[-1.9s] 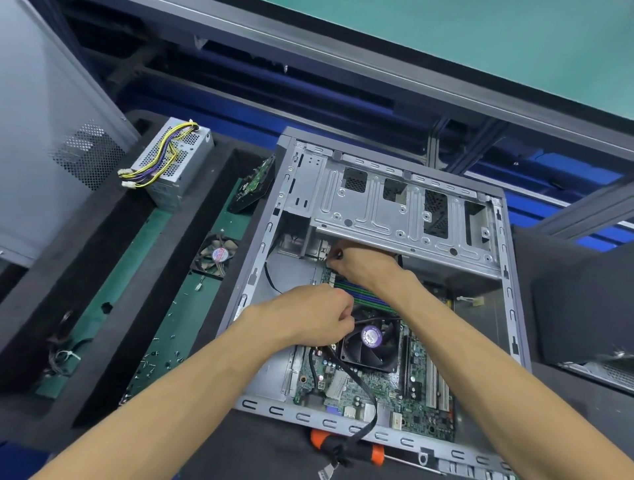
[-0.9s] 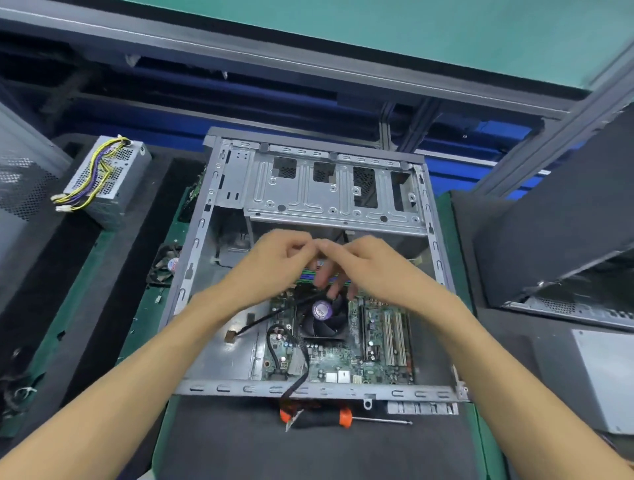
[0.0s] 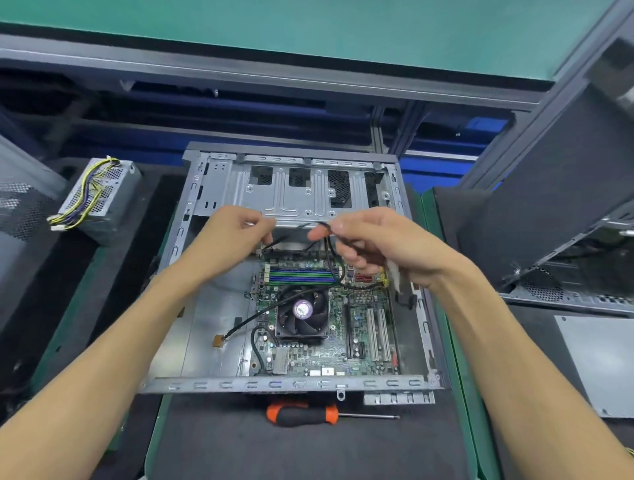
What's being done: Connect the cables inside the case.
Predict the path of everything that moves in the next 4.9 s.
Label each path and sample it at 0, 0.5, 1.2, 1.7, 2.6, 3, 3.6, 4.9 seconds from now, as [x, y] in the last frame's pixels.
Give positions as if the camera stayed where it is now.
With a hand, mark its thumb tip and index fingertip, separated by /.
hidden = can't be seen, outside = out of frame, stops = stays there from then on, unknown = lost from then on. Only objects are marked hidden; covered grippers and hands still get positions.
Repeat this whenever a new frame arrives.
black cable with white tag: [307, 227] [237, 343] stops
black cable with yellow connector: [355, 285] [355, 285] [355, 285] [330, 254] [339, 294] [364, 302] [377, 298] [338, 281]
left hand: [275, 217]/[267, 245] [257, 310]/[264, 295] [298, 251]/[295, 250] [323, 260]/[308, 278] [321, 274]/[307, 243] [359, 304]/[364, 295] [285, 269]/[292, 274] [328, 251]/[337, 256]
right hand: [329, 230]/[311, 242] [317, 287]/[306, 297] [344, 276]/[324, 264] [348, 260]/[324, 250] [345, 248]/[336, 246] [355, 235]/[342, 239] [359, 236]/[343, 246] [340, 249]/[336, 235]

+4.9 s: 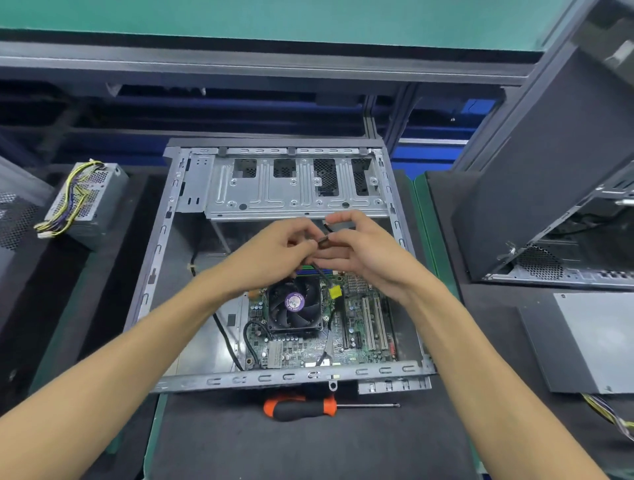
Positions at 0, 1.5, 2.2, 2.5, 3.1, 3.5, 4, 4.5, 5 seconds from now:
black cable with white tag: [226, 338] [224, 336] [220, 343] [219, 348] [250, 333] [257, 330] [279, 280] [307, 276] [271, 311]
black cable with yellow connector: [323, 269] [264, 306] [265, 297] stops
left hand: [315, 240]/[324, 245] [264, 269]/[279, 266] [314, 228]/[319, 221] [311, 225]/[324, 221] [325, 220]/[338, 212] [335, 218]/[340, 213] [342, 221]/[341, 230] [370, 203]/[368, 195] [375, 227]/[369, 224]
right hand: [328, 238]/[323, 224] [343, 295]/[340, 296] [312, 231]/[317, 223] [330, 225]/[317, 213] [338, 223]/[331, 210] [341, 218]/[337, 212] [345, 218]/[340, 230] [372, 203]/[371, 211] [392, 213]/[381, 225]

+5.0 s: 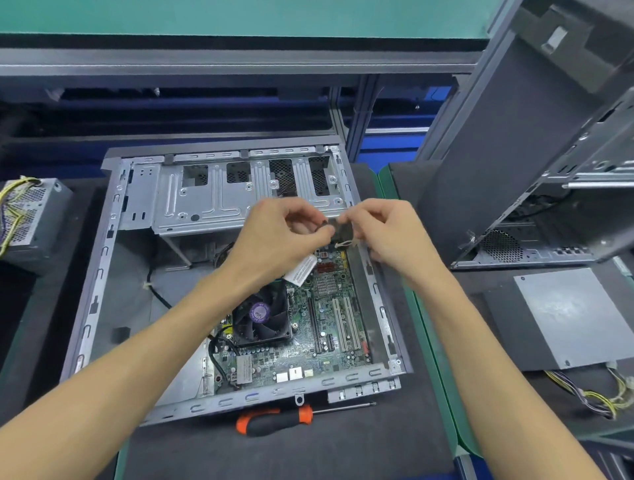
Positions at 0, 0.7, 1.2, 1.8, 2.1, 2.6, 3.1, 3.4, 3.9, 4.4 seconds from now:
black cable with white tag: [220, 335] [164, 295] [167, 290] [162, 284] [162, 281] [167, 286] [164, 286] [164, 285] [167, 284] [155, 317]
left hand: [332, 229]/[326, 227] [332, 245]/[328, 247] [342, 242]/[341, 238] [335, 244]/[340, 238] [340, 241]/[348, 220] [337, 245]/[344, 229] [336, 241]/[334, 240] [337, 242]/[329, 239] [336, 241]/[331, 241] [267, 248]/[289, 248]
right hand: [350, 213]/[339, 226] [357, 216]/[357, 202] [358, 218]/[358, 205] [357, 218]/[357, 204] [358, 218]/[358, 204] [357, 217]/[358, 204] [357, 216]/[357, 203] [356, 216]/[357, 203] [358, 216]/[359, 203] [338, 205]/[331, 197]

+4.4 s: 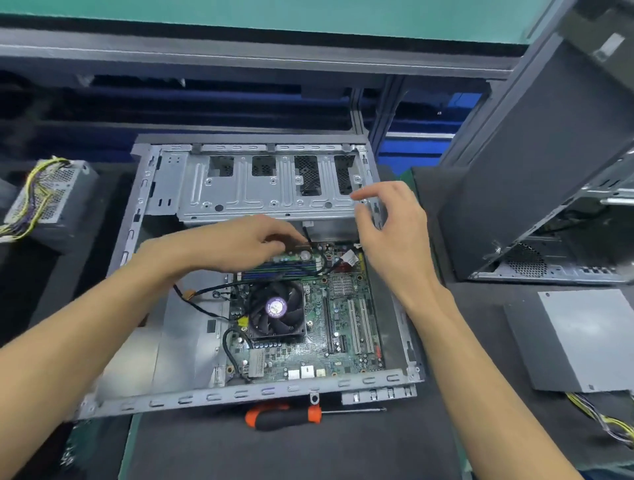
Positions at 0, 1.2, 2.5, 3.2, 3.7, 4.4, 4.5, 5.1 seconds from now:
black cable with yellow connector: [248, 297] [239, 247] [316, 263] [335, 238] [329, 236] stops
left hand: [286, 243]/[307, 245] [245, 235]/[246, 243] [314, 232]/[328, 235] [360, 273]/[354, 268] [362, 258]/[350, 248] [364, 253]/[360, 246] stops
right hand: [362, 205]/[355, 196] [276, 278]/[260, 287] [319, 234]/[317, 246] [385, 223]/[380, 225] stops

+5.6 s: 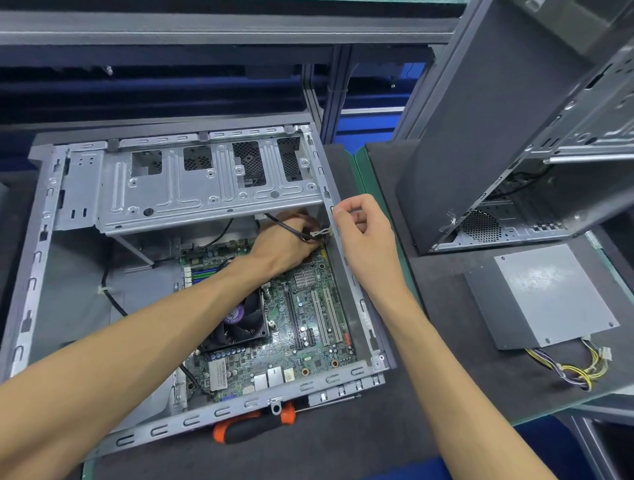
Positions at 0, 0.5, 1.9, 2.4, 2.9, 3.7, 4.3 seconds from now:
right hand: [336, 208]/[335, 214] [337, 210]/[336, 212] [335, 210]/[335, 213] [335, 210]/[334, 213] [338, 207]/[333, 191] [339, 207]/[332, 194] [339, 210]/[332, 197]

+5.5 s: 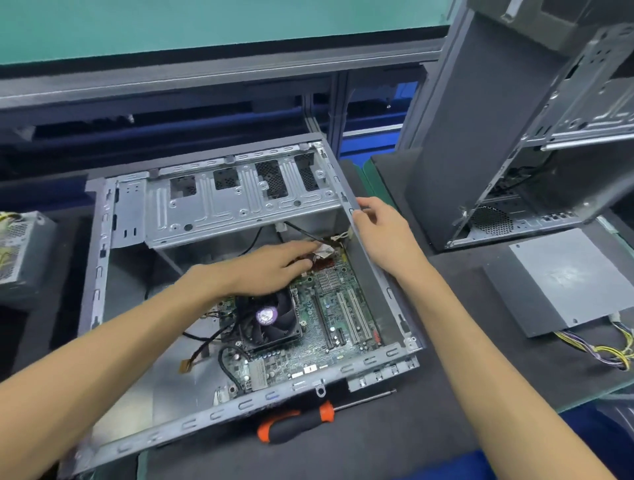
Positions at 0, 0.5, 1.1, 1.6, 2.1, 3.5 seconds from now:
black cable with orange connector: [216, 336] [228, 311] [241, 334] [248, 252] [250, 197] [262, 220]
left hand: [310, 262]/[319, 245] [225, 319]/[223, 308] [242, 335]/[224, 341] [226, 251]/[228, 259] [224, 231]/[214, 208] [253, 252]/[263, 239]
right hand: [356, 209]/[351, 198] [283, 213]/[269, 217] [282, 221]/[267, 224] [266, 256]/[265, 255] [265, 228]/[260, 250] [282, 234]/[255, 235]

